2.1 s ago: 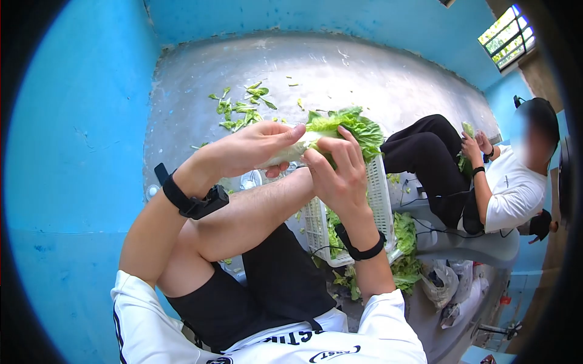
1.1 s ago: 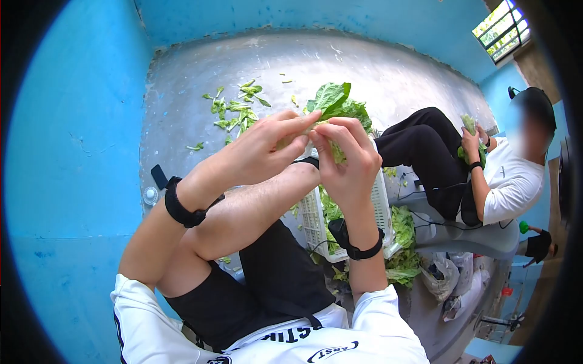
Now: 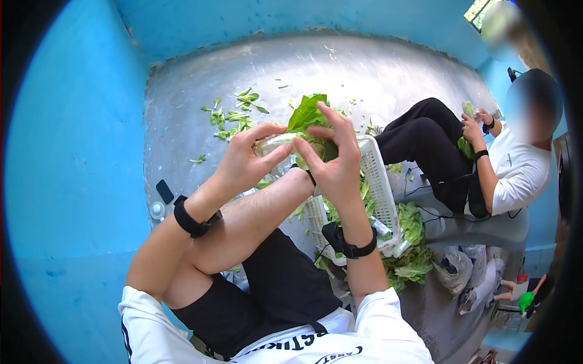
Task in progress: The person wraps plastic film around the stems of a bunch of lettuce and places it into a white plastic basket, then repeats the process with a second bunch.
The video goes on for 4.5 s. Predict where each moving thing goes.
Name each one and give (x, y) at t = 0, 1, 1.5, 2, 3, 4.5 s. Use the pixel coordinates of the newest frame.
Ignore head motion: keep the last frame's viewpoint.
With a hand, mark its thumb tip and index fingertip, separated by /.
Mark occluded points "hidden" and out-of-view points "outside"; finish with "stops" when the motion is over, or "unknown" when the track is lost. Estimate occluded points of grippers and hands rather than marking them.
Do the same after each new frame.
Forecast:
film-wrapped lettuce bunch: (305, 135) (422, 187) (410, 228) (415, 220) stops
left hand: (289, 148)/(285, 131) (318, 219)/(336, 158) (291, 179)/(295, 138) (270, 150)/(270, 135) (252, 141)/(252, 132) (226, 134)/(225, 130)
right hand: (300, 144)/(316, 114) (399, 209)/(403, 202) (396, 244)/(400, 248) (358, 199)/(363, 196) (341, 174)/(346, 167) (373, 211)/(379, 208)

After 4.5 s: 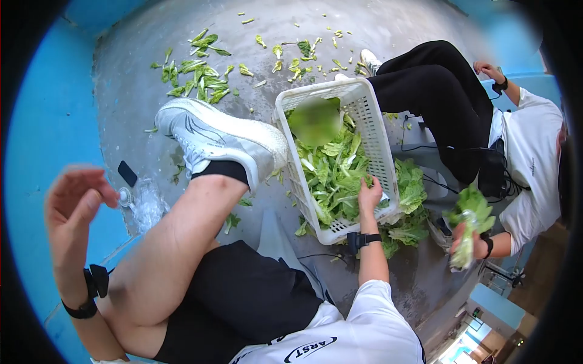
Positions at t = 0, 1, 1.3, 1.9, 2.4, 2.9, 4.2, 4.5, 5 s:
left hand: (101, 195)/(104, 176) (34, 189)/(41, 178) (64, 216)/(70, 210) (110, 221)/(115, 222) (124, 217)/(128, 217) (125, 212)/(129, 210) (144, 244)/(137, 233) (144, 243)/(137, 232) (149, 243)/(143, 229)
right hand: (359, 178)/(367, 174) (321, 194)/(326, 193) (321, 179)/(333, 171) (307, 157)/(313, 150) (312, 172)/(318, 165) (345, 179)/(350, 172) (312, 140)/(313, 137) (321, 148)/(325, 146) (339, 180)/(351, 173)

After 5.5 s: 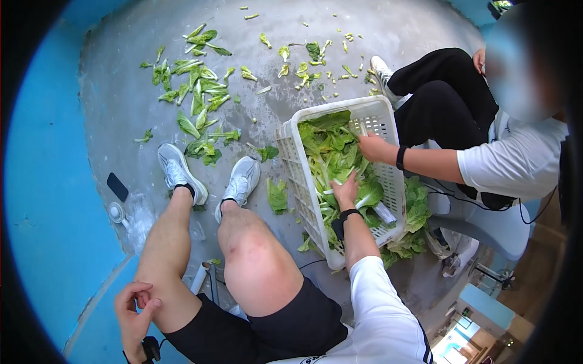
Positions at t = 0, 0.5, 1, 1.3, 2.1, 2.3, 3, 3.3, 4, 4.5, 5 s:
left hand: (159, 303)/(149, 289) (159, 298)/(148, 285) (158, 297)/(148, 283) (160, 296)/(150, 282) (161, 295)/(151, 282) (161, 297)/(151, 282) (158, 293)/(148, 279) (156, 290)/(146, 275) (172, 304)/(163, 285) (186, 307)/(175, 289) (195, 329)/(182, 310)
right hand: (331, 183)/(355, 170) (333, 200)/(340, 189) (336, 184)/(347, 164) (335, 185)/(346, 170) (348, 200)/(357, 194) (366, 206)/(372, 200) (316, 167)/(331, 160) (313, 167)/(326, 160) (359, 193)/(364, 192) (396, 199)/(401, 202) (363, 208)/(370, 205)

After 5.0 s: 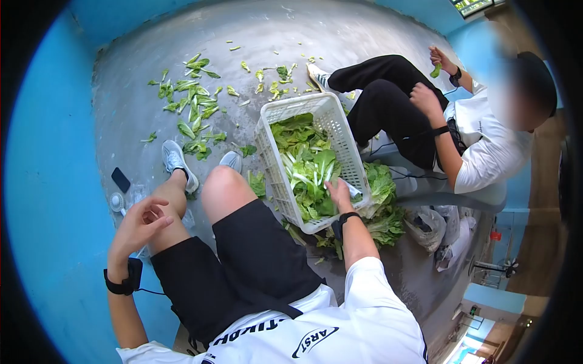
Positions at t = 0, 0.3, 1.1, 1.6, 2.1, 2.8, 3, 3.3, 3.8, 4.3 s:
bunch of loose lettuce leaves: (322, 173) (325, 173) (321, 140) (265, 110) (165, 84) (141, 106) (145, 106) (147, 107) (160, 104) (177, 108)
left hand: (172, 222)/(166, 208) (167, 230)/(162, 215) (298, 159)/(284, 172) (289, 128)/(289, 127) (184, 93)/(188, 95) (156, 118)/(157, 119) (161, 121)/(160, 124) (164, 124)/(162, 125) (178, 123)/(178, 122) (197, 131)/(201, 130)
right hand: (325, 180)/(332, 180) (328, 179)/(332, 181) (341, 157)/(339, 151) (281, 173)/(281, 160) (301, 181)/(304, 176) (287, 155)/(292, 152) (283, 165)/(291, 160) (289, 168)/(293, 166) (325, 156)/(328, 157) (341, 160)/(346, 160)

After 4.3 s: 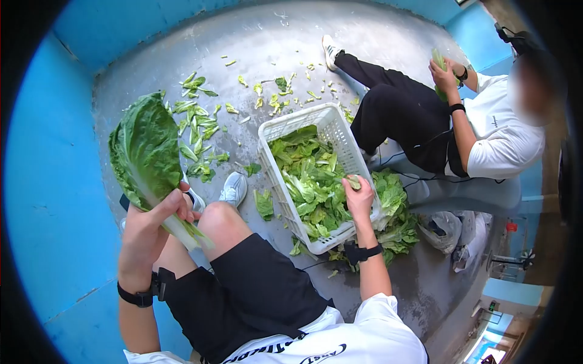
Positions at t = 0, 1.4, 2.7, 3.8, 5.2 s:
bunch of loose lettuce leaves: (153, 166) (157, 166) (184, 175) (154, 163) (85, 231)
left hand: (176, 190)/(183, 183) (175, 173)/(181, 172) (200, 168)/(209, 173) (178, 153)/(189, 163) (86, 243)/(96, 238)
right hand: (345, 180)/(350, 179) (316, 205)/(323, 203) (327, 184)/(323, 187) (214, 206)/(236, 173) (302, 204)/(306, 206)

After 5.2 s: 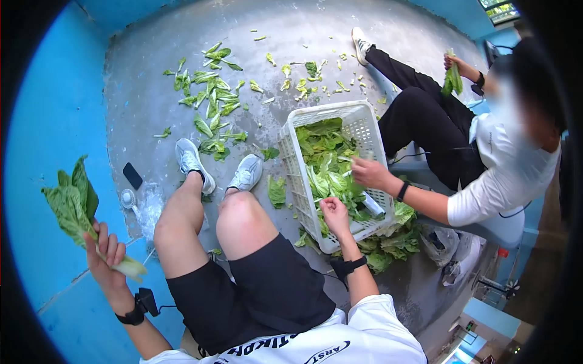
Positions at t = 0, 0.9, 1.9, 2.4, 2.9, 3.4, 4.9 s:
bunch of loose lettuce leaves: (82, 218) (85, 219) (244, 193) (285, 170) (249, 158) (278, 156) (89, 208)
left hand: (84, 233)/(95, 227) (86, 236)/(97, 233) (281, 207)/(280, 203) (323, 195)/(314, 188) (281, 164)/(277, 180) (309, 189)/(305, 181) (105, 231)/(110, 205)
right hand: (321, 201)/(323, 203) (322, 184)/(328, 181) (366, 201)/(366, 197) (323, 236)/(332, 231) (372, 231)/(371, 218) (335, 253)/(339, 238) (334, 224)/(338, 219)

